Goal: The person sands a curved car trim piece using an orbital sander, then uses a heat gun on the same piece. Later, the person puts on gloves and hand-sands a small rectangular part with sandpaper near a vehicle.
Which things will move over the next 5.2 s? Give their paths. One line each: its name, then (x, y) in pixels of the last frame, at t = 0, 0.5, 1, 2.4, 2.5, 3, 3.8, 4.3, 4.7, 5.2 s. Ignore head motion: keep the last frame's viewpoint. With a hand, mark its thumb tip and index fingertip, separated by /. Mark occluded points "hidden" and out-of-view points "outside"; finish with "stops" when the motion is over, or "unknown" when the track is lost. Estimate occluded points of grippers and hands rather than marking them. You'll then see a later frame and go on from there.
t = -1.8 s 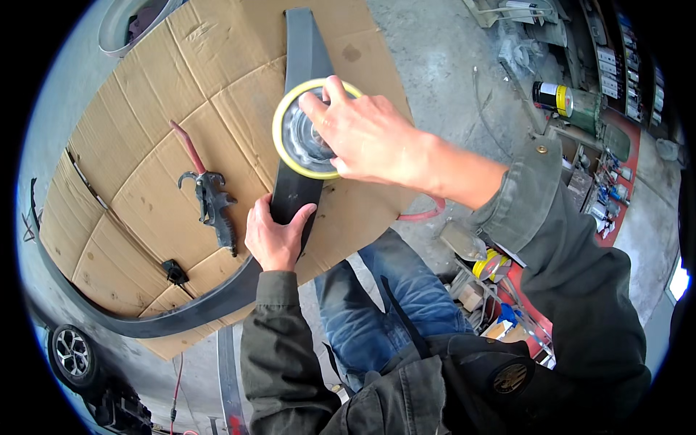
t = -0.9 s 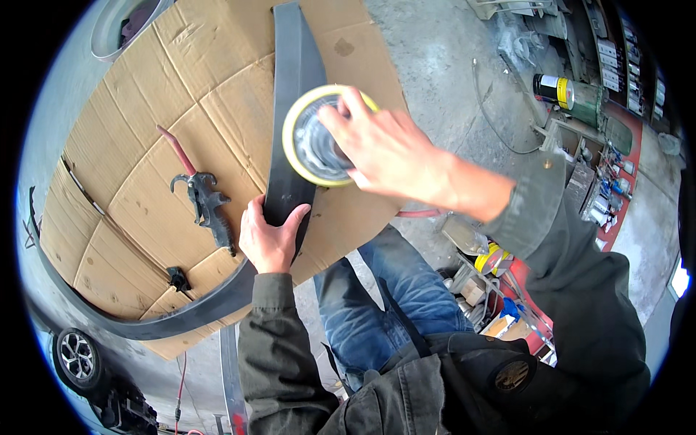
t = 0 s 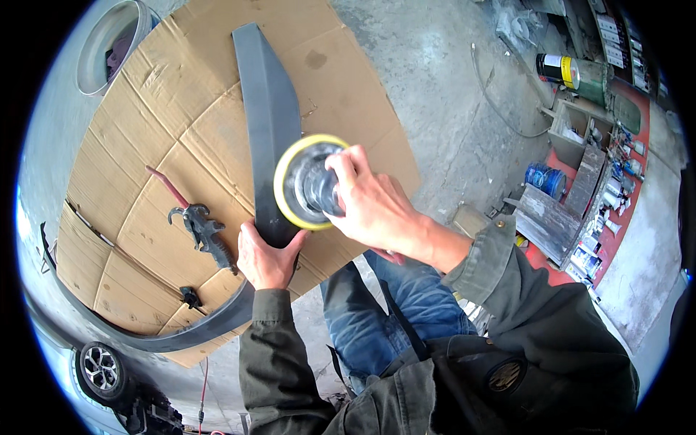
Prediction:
orbital sander with yellow pad: (318, 183) (278, 83) (335, 195) (401, 192) (397, 191) (393, 194) (393, 202) (404, 238) (401, 264) (454, 285)
red air hose with metal coupler: (391, 258) (380, 193) hidden (410, 245) (409, 245) (403, 246) (405, 253) (408, 290) (410, 312) (411, 333)
curved dark car trim piece: (239, 308) (236, 310) (236, 311) (210, 292) stops
left hand: (305, 233)/(258, 223) (304, 235)/(257, 229) (301, 236)/(256, 228) (317, 158)/(272, 122) (313, 140)/(268, 104) unknown
right hand: (335, 208)/(334, 162) (296, 101)/(308, 50) (356, 216)/(345, 169) (409, 216)/(427, 165) (407, 219)/(425, 167) (404, 219)/(420, 168) (403, 228)/(421, 176) (407, 261)/(439, 222) (401, 286)/(432, 253) (448, 299)/(478, 275)

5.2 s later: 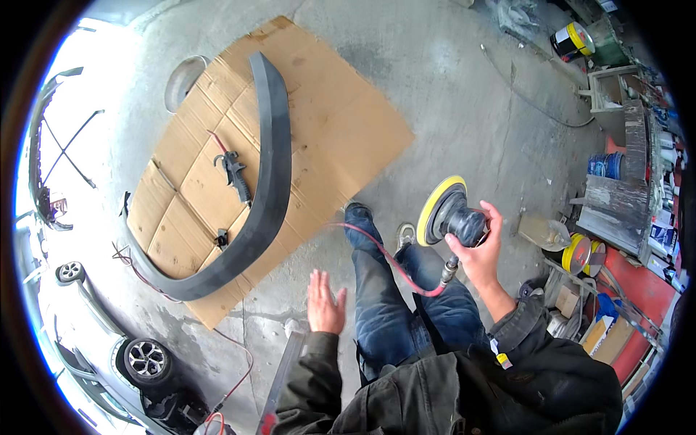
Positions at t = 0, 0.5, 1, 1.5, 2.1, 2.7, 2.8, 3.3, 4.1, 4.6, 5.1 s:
orbital sander with yellow pad: (451, 216) (467, 223) (399, 290) (352, 414) (254, 315) (209, 174) (211, 173) stops
small black rectangular part: (221, 238) (221, 238) (221, 238) (221, 238) (221, 238) (221, 238) (221, 238) (221, 238) (196, 244) (191, 250) (246, 340)
red air hose with metal coupler: (408, 281) (372, 336) (338, 362) (262, 418) (238, 346) (279, 320) (278, 320) (276, 315) (284, 321) (285, 322) (287, 363)
left hand: (344, 292)/(323, 272) (452, 325)/(439, 300) (405, 356)/(391, 335) outside (259, 372)/(259, 363) (305, 368)/(313, 370) (304, 366)/(311, 368) (299, 358)/(308, 359) (308, 358)/(314, 360) (313, 358)/(320, 360) (259, 349)/(262, 348)
right hand: (449, 237)/(482, 204) (474, 243)/(490, 226) (422, 314)/(425, 269) outside (255, 346)/(226, 339) (208, 183)/(190, 171) (213, 183)/(194, 167) (226, 223)/(213, 223) (203, 230)/(203, 244) (200, 236)/(201, 251) (244, 336)/(256, 343)

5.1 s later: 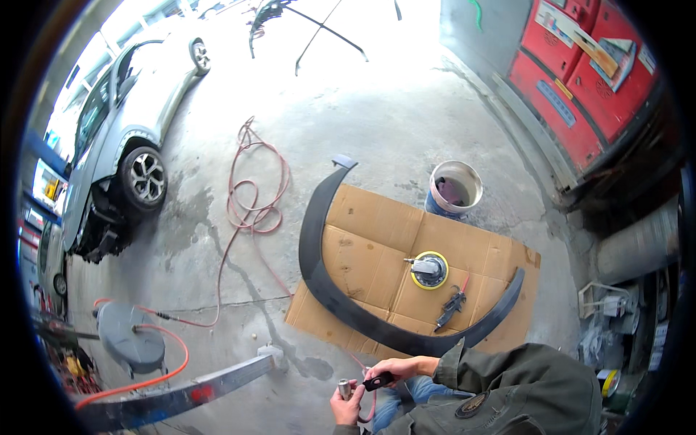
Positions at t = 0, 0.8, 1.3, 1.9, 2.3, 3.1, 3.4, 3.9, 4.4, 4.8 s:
small black rectangular part: (378, 381) (344, 395) (330, 412) (330, 425) (354, 418) outside (506, 420) hidden hidden hidden
red air hose with metal coupler: (370, 411) (272, 399) (269, 414) (269, 422) (275, 421) (301, 421) outside hidden hidden hidden
left hand: (360, 387)/(356, 386) (340, 400)/(338, 398) (322, 414)/(325, 411) (323, 422)/(326, 419) (342, 420)/(343, 419) outside outside (451, 365)/(448, 358) unknown
right hand: (370, 374)/(366, 383) (339, 388)/(343, 389) (332, 411)/(333, 406) (320, 415)/(333, 417) (352, 418)/(354, 414) (380, 433)/(379, 434) (517, 423)/(508, 417) unknown

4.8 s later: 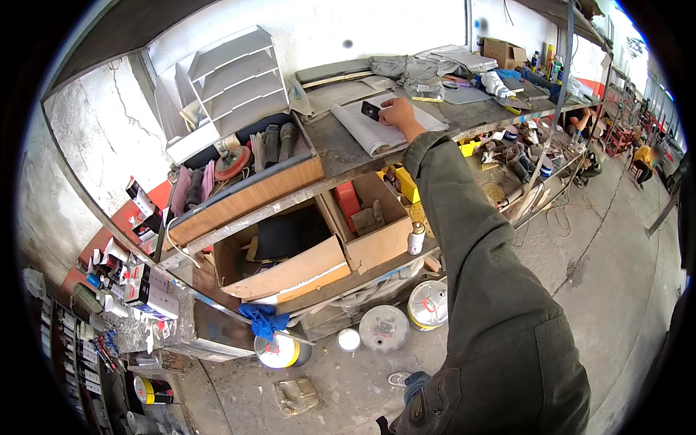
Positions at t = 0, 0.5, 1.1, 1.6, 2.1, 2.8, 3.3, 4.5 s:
orbital sander with yellow pad: outside outside outside outside outside hidden hidden (525, 354)
right hand: (381, 113)/(382, 108) (415, 125)/(415, 122) (385, 364)/(397, 359) outside unknown

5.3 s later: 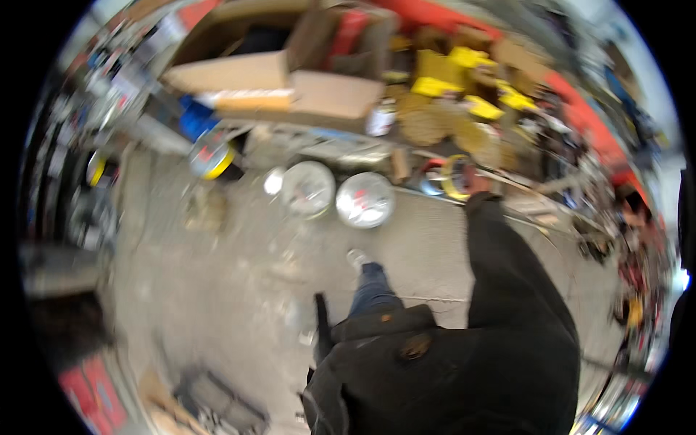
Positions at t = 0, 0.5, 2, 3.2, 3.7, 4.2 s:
air blow gun with red nozzle: (168, 418) (168, 418) (168, 418) outside outside outside
left hand: (289, 386)/(292, 388) (311, 411)/(323, 415) outside outside outside outside
right hand: (471, 160)/(472, 164) (443, 146)/(443, 150) (179, 421)/(181, 418) outside outside outside

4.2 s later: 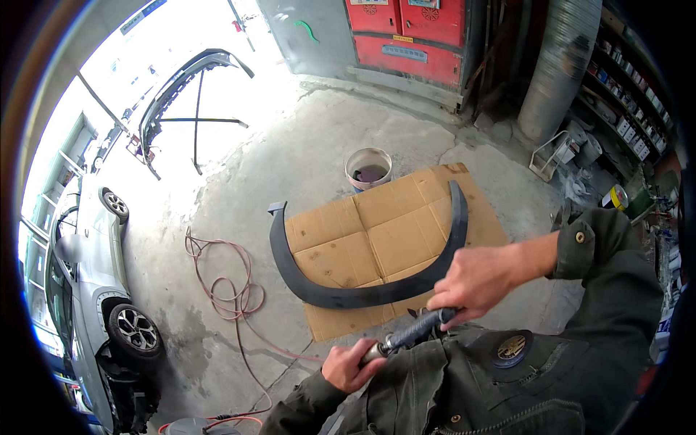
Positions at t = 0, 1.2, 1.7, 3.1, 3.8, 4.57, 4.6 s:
air blow gun with red nozzle: (426, 323) (494, 251) (496, 234) (486, 213) (491, 222) stops
red air hose with metal coupler: (304, 358) (367, 338) (508, 304) (515, 271) (509, 267) (500, 255) (500, 256)
curved dark car trim piece: (364, 297) (364, 297) (393, 305) (401, 297) (389, 285) stops
left hand: (383, 360)/(376, 344) (456, 313)/(452, 304) (440, 290)/(428, 273) (438, 295)/(432, 274) (465, 236)/(458, 218) (468, 241)/(460, 220) (468, 243)/(460, 222)
right hand: (448, 324)/(447, 301) (486, 248)/(481, 254) (488, 243)/(491, 256) (477, 226)/(487, 238) (487, 241)/(490, 249) stops

